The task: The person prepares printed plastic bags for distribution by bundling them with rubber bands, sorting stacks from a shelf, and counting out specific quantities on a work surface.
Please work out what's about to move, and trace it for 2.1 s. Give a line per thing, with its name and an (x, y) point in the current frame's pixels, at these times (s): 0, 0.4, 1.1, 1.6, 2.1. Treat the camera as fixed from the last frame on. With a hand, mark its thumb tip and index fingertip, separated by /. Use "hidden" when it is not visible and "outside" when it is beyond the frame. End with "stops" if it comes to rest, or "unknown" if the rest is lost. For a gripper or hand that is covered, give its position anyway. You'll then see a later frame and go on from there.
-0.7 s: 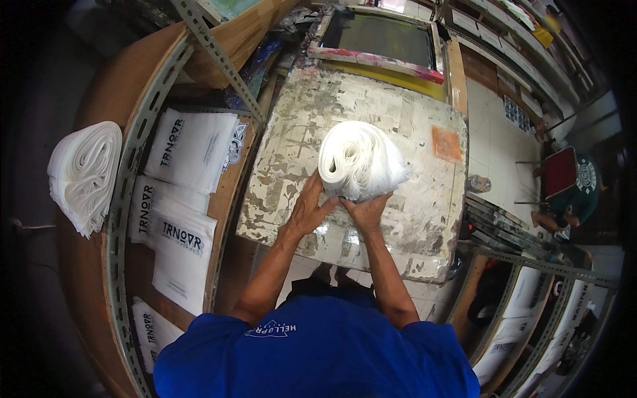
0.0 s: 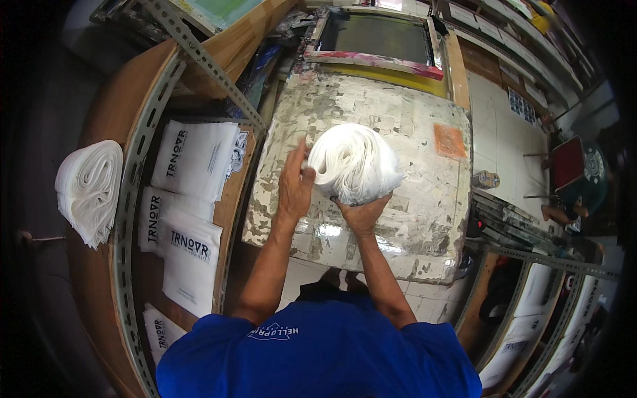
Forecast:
left hand: (314, 168)/(307, 141) (404, 201)/(407, 141) (399, 168)/(400, 126) (335, 150)/(307, 102) (371, 206)/(317, 173)
right hand: (335, 195)/(387, 177) (337, 200)/(373, 179) (344, 206)/(394, 184) (346, 206)/(394, 183) (353, 205)/(381, 183)

